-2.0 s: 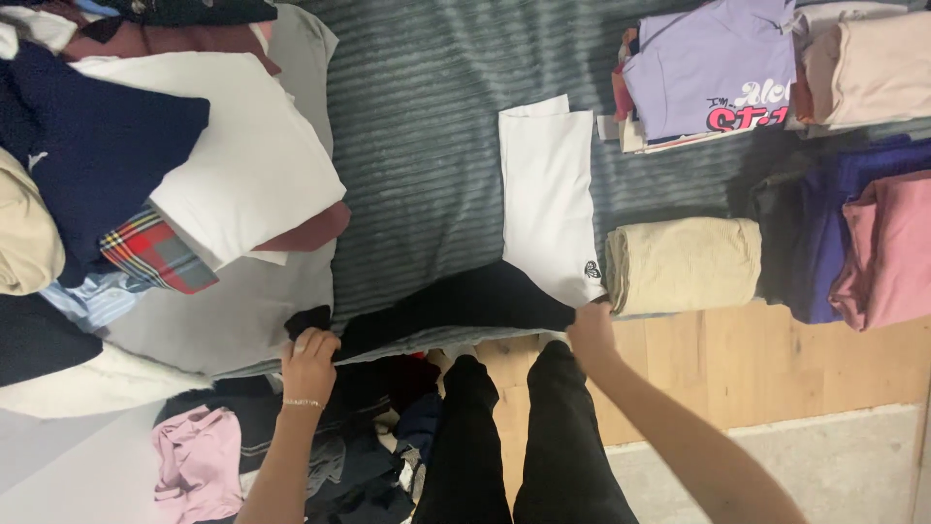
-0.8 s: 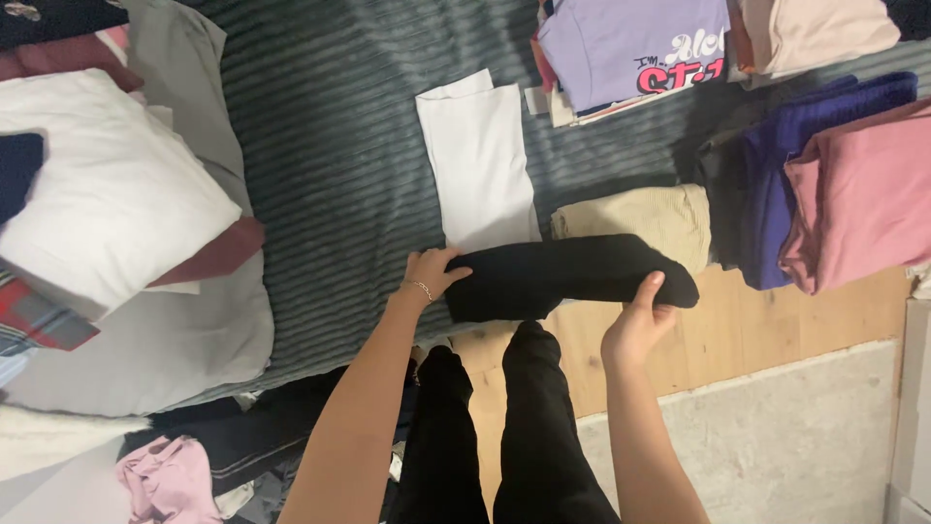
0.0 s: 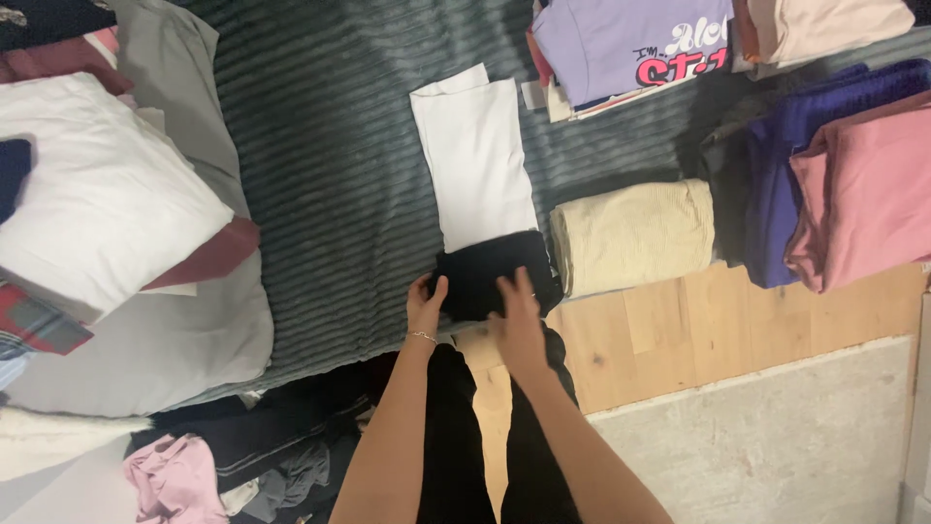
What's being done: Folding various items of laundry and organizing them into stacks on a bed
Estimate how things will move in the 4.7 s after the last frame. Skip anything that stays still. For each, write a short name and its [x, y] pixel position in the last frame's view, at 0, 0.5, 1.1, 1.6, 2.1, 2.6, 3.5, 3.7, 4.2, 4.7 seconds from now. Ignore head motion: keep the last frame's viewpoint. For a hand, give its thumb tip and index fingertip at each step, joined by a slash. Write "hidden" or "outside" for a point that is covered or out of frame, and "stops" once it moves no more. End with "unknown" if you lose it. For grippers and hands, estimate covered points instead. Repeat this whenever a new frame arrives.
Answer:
black and white top: [487, 221] [488, 220] [485, 221] [488, 218] [486, 220] [470, 239] [476, 246] [474, 272] [479, 229] [479, 228]
left hand: [452, 274]/[434, 275] [466, 285]/[433, 282] [473, 296]/[449, 284] [471, 281]/[442, 275] [463, 269]/[439, 274] [430, 290]/[409, 293] [440, 284]/[414, 283] [440, 303]/[410, 297] [421, 216]/[415, 238] [459, 247]/[419, 245]
right hand: [496, 317]/[501, 278] [528, 277]/[538, 248] [500, 285]/[464, 258] [519, 256]/[534, 252] [520, 253]/[533, 218] [483, 311]/[506, 301] [502, 289]/[520, 296] [506, 309]/[526, 314] [543, 243]/[532, 255] [485, 231]/[478, 243]

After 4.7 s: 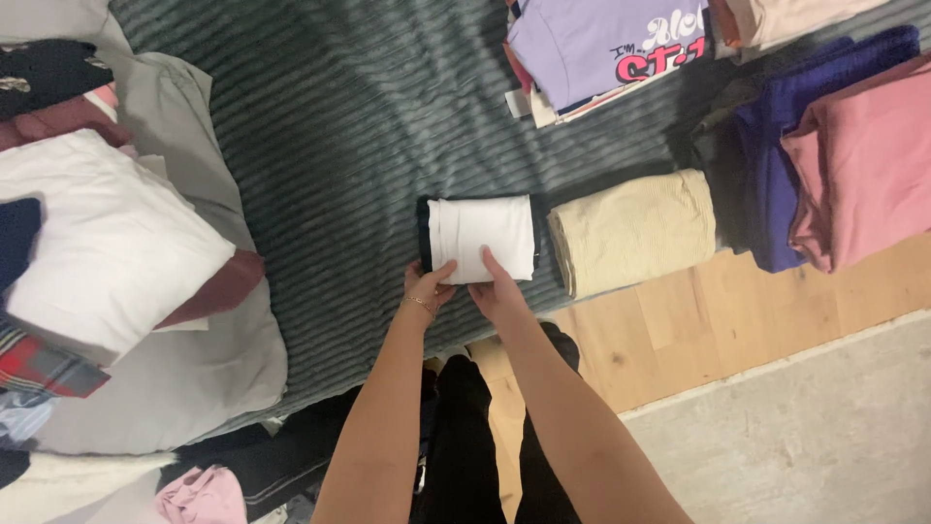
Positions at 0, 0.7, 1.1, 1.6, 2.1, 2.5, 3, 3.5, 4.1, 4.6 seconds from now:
black and white top: [479, 239] [553, 262] [619, 210] outside outside outside outside outside stops
left hand: [459, 259]/[421, 261] [452, 347]/[443, 332] [438, 351]/[433, 334] [444, 162]/[424, 82] [449, 168]/[426, 83] [446, 170]/[425, 87] [433, 169]/[430, 93] [426, 152]/[435, 82] [66, 134]/outside outside
right hand: [483, 241]/[480, 253] [564, 284]/[569, 263] [632, 239]/[634, 213] outside outside outside outside unknown

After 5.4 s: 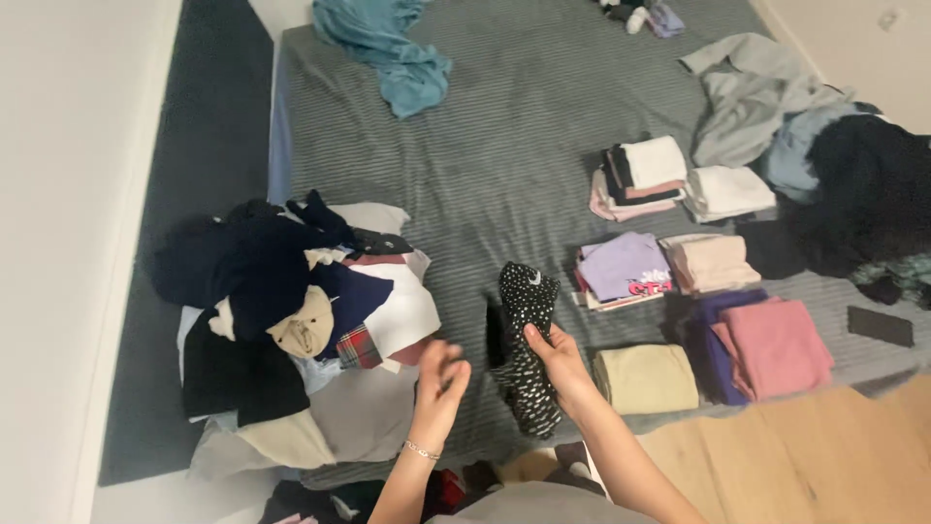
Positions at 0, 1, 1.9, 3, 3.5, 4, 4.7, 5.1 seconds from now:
black polka-dot leggings: [529, 346] [582, 351] [562, 339] [553, 335] [530, 285] [518, 343] [515, 330] [516, 331]
left hand: [465, 365]/[445, 342] [542, 317]/[556, 322] [499, 349]/[497, 324] [514, 298]/[512, 276] [505, 335]/[504, 334] [505, 428]/[508, 403] [486, 391]/[488, 375] [498, 402]/[514, 378]
right hand: [526, 327]/[519, 325] [597, 335]/[589, 328] [590, 351]/[602, 346] [586, 300]/[598, 284] [576, 356]/[552, 337] [541, 432]/[539, 415] [546, 369]/[556, 357] [544, 414]/[532, 379]

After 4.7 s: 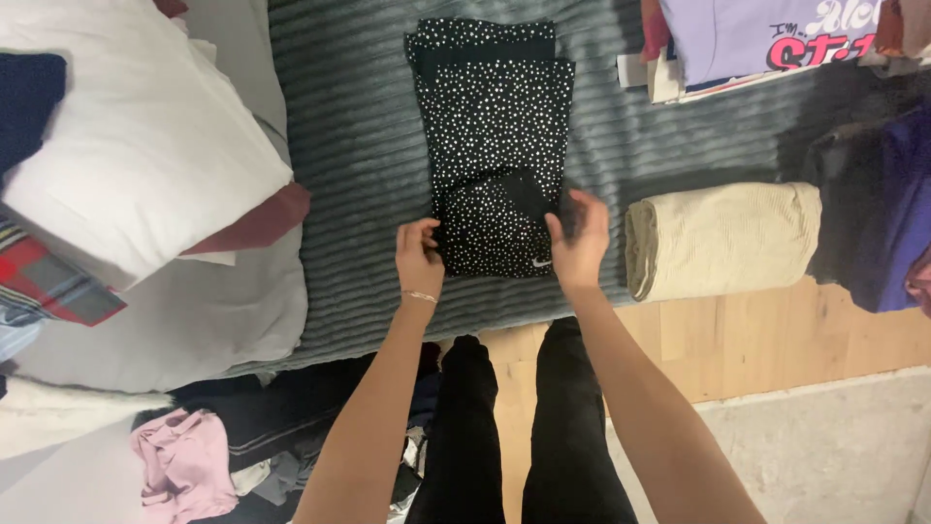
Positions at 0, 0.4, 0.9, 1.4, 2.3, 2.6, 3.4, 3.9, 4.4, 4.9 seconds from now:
black polka-dot leggings: [492, 153] [495, 150] [500, 206] [495, 184] outside [740, 7] outside stops
navy leggings: outside outside outside outside outside outside outside outside outside [384, 300]
small white garment: outside outside outside outside outside outside outside outside outside [132, 99]
left hand: [438, 248]/[441, 226] [459, 262]/[487, 228] [463, 279]/[463, 245] [469, 187]/[425, 183] outside outside [126, 175]/[141, 181] outside outside [306, 323]/[299, 345]
right hand: [543, 218]/[565, 197] [531, 280]/[518, 232] [550, 270]/[547, 254] [535, 211]/[576, 201] outside [832, 30]/[849, 11] [566, 195]/[535, 195] [424, 255]/[406, 260] [325, 282]/[281, 297] [483, 315]/[482, 313]

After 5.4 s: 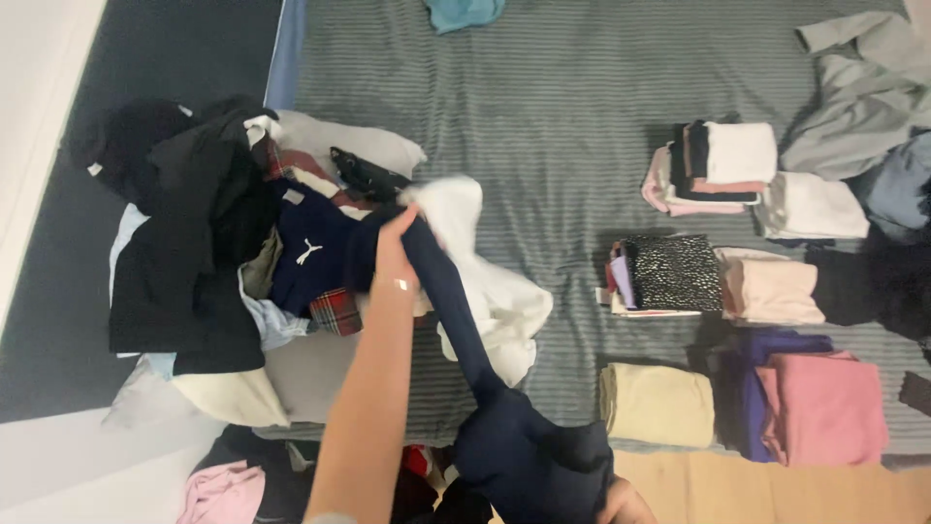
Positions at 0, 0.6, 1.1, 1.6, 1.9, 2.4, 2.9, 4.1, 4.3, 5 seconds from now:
navy leggings: [509, 429] [567, 385] [605, 401] [624, 406] [589, 375] [530, 378] [571, 393] outside outside [729, 417]
left hand: [415, 205]/[422, 217] [488, 271]/[455, 248] [562, 361]/[570, 255] [621, 214]/[577, 154] [632, 205]/[584, 150] [545, 190]/[491, 126] [434, 246]/[380, 177] [369, 345]/[393, 256] [709, 261]/[691, 212] [814, 284]/[678, 127]
right hand: outside/[599, 519] [588, 435]/[570, 408] [649, 410]/[622, 325] [774, 348]/[845, 175] [669, 329]/[785, 211] [649, 268]/[694, 235] [822, 284]/[872, 195] outside outside [656, 348]/[772, 205]

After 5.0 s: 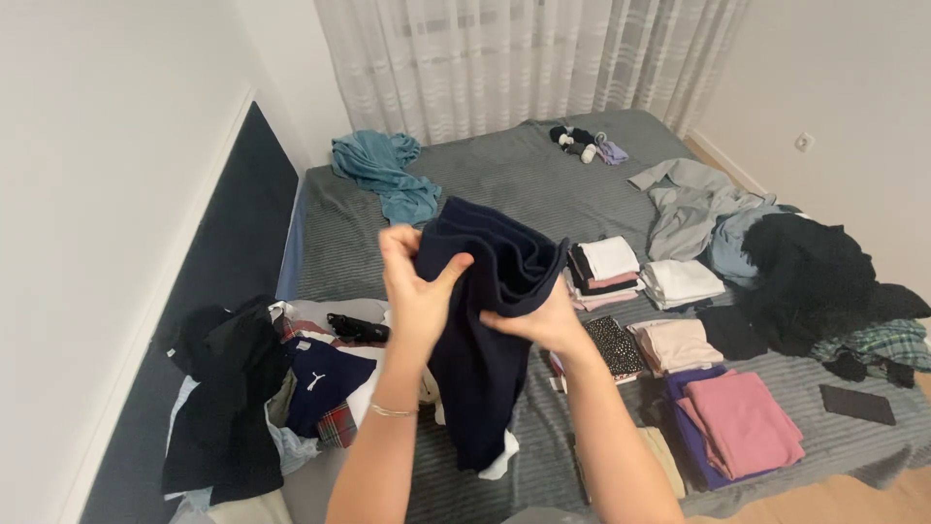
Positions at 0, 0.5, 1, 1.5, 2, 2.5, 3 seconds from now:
navy leggings: [483, 320] [451, 307] [459, 313] [459, 195] [470, 395] [477, 429] [473, 438]
left hand: [472, 263]/[424, 234] [439, 235]/[412, 232] [416, 190]/[392, 198] [390, 166]/[379, 144] [382, 436]/[393, 449] [394, 523]/[393, 512] outside
right hand: [487, 327]/[507, 257] [504, 330]/[528, 341] [505, 292]/[507, 286] [525, 234]/[536, 202] [526, 447]/[511, 433] outside/[395, 511] outside/[403, 508]

